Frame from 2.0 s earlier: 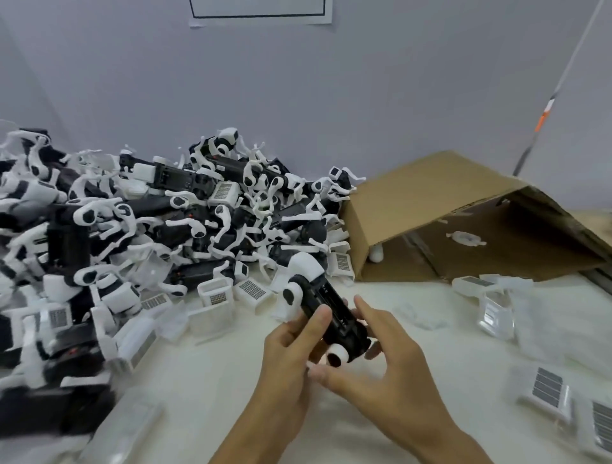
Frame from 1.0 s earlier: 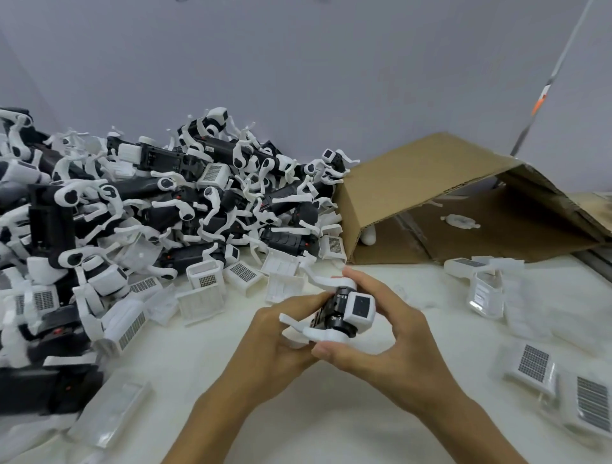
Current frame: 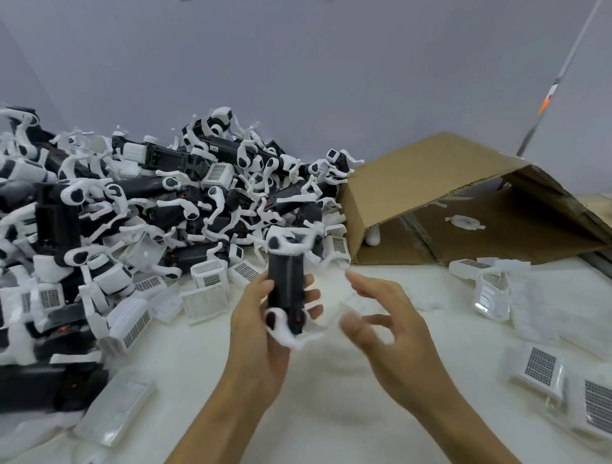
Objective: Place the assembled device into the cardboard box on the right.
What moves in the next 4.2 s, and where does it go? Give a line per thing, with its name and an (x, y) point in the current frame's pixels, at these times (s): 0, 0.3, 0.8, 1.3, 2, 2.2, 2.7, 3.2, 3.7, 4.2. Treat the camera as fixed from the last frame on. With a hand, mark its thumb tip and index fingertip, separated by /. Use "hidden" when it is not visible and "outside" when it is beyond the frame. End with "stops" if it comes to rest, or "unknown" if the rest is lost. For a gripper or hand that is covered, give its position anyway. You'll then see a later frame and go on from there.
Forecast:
black and white robot dog body: (286, 285) (299, 294) (301, 297) (301, 298) (299, 296) (279, 274) (291, 284) (327, 296) stops
white grille cover: (361, 304) (361, 304) (361, 304) (361, 304) (361, 304) (361, 304) (354, 289) (344, 297) (354, 305) (340, 302)
left hand: (284, 283)/(300, 272) (285, 279)/(326, 283) (287, 282)/(327, 285) (290, 282)/(331, 284) (281, 291)/(323, 289) (273, 274)/(294, 267) (297, 284)/(297, 276) (330, 303)/(338, 281) (320, 297)/(332, 280) (327, 293)/(339, 282)
right hand: (346, 322)/(340, 271) (300, 364)/(309, 314) (295, 360)/(302, 334) (295, 356)/(303, 334) (298, 358)/(301, 337) (375, 299)/(365, 277) (376, 285)/(359, 276) (338, 304)/(348, 283) (365, 282)/(348, 273) (334, 326)/(343, 275)

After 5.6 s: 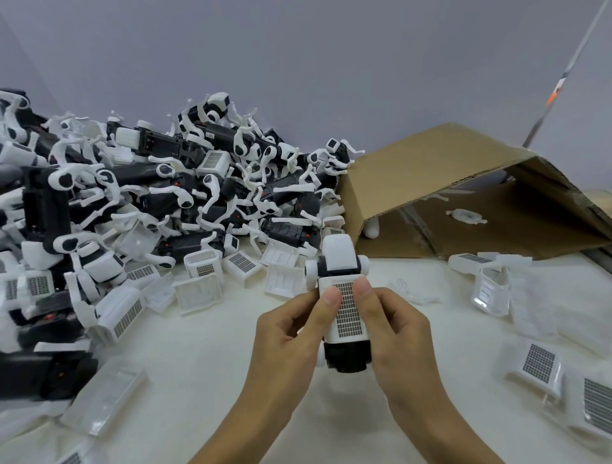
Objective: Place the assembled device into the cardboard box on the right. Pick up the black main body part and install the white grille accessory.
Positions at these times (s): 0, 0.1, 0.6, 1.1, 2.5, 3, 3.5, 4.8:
black and white robot dog body: (342, 304) (342, 305) (350, 303) (332, 296) hidden hidden hidden hidden
white grille cover: (344, 309) (343, 310) (350, 309) (332, 300) hidden hidden hidden hidden
black and white robot dog body: (190, 246) (190, 246) (190, 246) (190, 246) hidden hidden hidden (324, 288)
left hand: (332, 294)/(352, 291) (332, 295)/(353, 293) (361, 318)/(364, 303) (331, 294)/(341, 293) unknown
right hand: (364, 280)/(337, 297) (355, 282)/(336, 302) (363, 282)/(351, 300) (342, 303)/(325, 281) unknown

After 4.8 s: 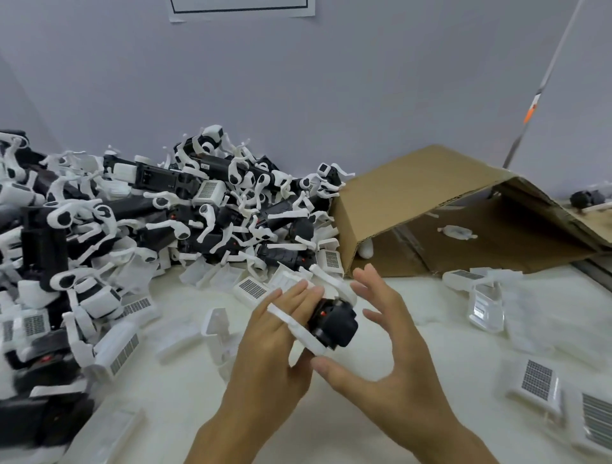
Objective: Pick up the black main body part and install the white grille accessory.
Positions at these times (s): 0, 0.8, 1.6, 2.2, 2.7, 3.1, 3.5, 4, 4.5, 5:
black and white robot dog body: (320, 316) (323, 302) (315, 309) (314, 311) (314, 306) (330, 287) (324, 315) (359, 318) (337, 335) (337, 335)
white grille cover: (216, 331) (216, 331) (216, 331) (216, 331) (216, 331) (216, 331) (216, 331) (258, 320) (304, 308) (369, 307)
left hand: (309, 343)/(317, 288) (299, 311)/(325, 305) (325, 314)/(330, 300) (330, 315)/(327, 298) (323, 310)/(331, 294) (286, 291)/(327, 297) (327, 316)/(343, 313) (241, 284)/(234, 283) (279, 312)/(289, 305) (301, 317)/(297, 302)
right hand: (313, 368)/(353, 271) (310, 363)/(350, 296) (327, 344)/(320, 327) (324, 349)/(315, 322) (327, 351)/(320, 328) (341, 333)/(359, 295) (313, 359)/(332, 311) (331, 352)/(347, 324) (372, 319)/(348, 320) (363, 323)/(379, 280)

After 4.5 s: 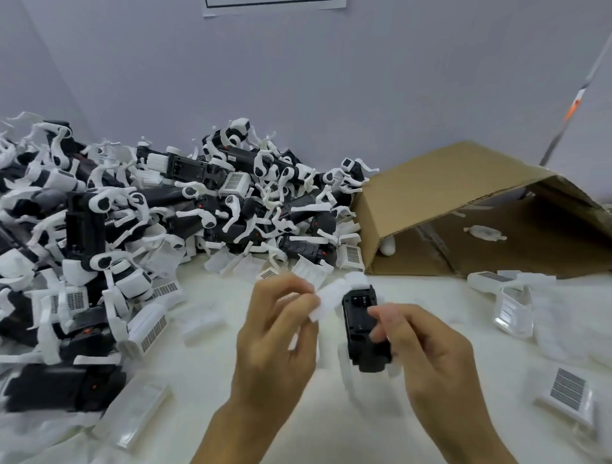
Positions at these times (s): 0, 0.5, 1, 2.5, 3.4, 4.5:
black and white robot dog body: (364, 325) (364, 325) (351, 305) (338, 301) (337, 300) (373, 320)
white grille cover: (327, 298) (392, 302) (379, 303) (352, 309) (344, 308) (373, 327)
left hand: (302, 302)/(313, 295) (324, 307)/(320, 293) (357, 320)/(349, 305) (336, 301)/(352, 285) (354, 310)/(347, 286) (365, 322)/(368, 289)
right hand: (397, 312)/(371, 313) (386, 317)/(403, 276) (381, 309)/(388, 279) (349, 344)/(348, 297) (345, 350)/(348, 296) (372, 311)/(361, 314)

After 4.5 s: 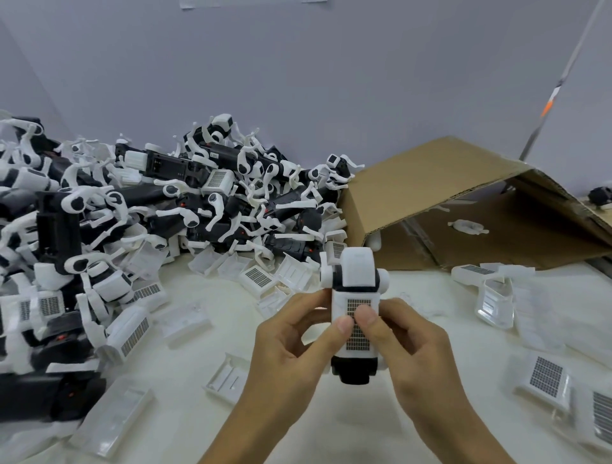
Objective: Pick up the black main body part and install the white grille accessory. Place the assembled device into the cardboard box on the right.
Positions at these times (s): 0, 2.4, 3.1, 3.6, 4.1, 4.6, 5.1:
black and white robot dog body: (61, 341) hidden (333, 305) (321, 299) (368, 325) (342, 326) (296, 300)

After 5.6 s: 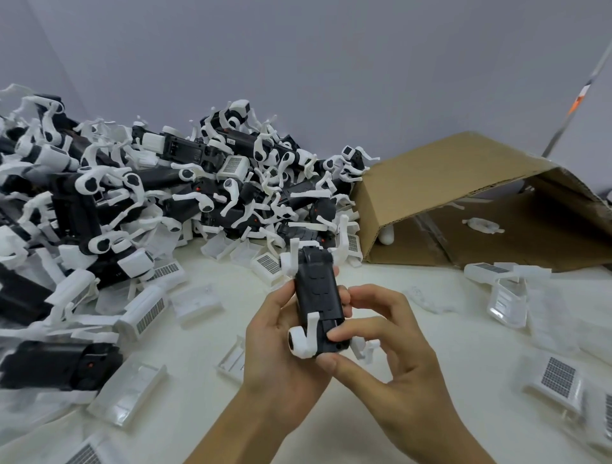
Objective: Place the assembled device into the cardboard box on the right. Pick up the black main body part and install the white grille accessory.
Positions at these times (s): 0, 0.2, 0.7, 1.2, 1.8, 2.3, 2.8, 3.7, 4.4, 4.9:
black and white robot dog body: (318, 299) (317, 299) (318, 300) (304, 289) (257, 278) (321, 301) (321, 309) (357, 304) (362, 296) (490, 258)
white grille cover: hidden hidden hidden hidden (332, 339) (381, 296) (361, 303) (358, 313) (362, 301) (488, 251)
left hand: (303, 280)/(348, 278) (304, 278)/(346, 272) (302, 279)/(345, 274) (283, 280)/(326, 267) (266, 268)/(274, 260) (345, 292)/(340, 292) (357, 317)/(347, 300) (354, 299)/(357, 282) (351, 278)/(363, 280) (308, 204)/(316, 185)
right hand: (320, 365)/(328, 343) (320, 363)/(327, 350) (319, 364)/(322, 342) (344, 336)/(340, 303) (323, 354)/(321, 329) (410, 289)/(401, 253) (363, 325)/(359, 278) (377, 303)/(352, 309) (364, 317)/(358, 286) (486, 259)/(524, 282)

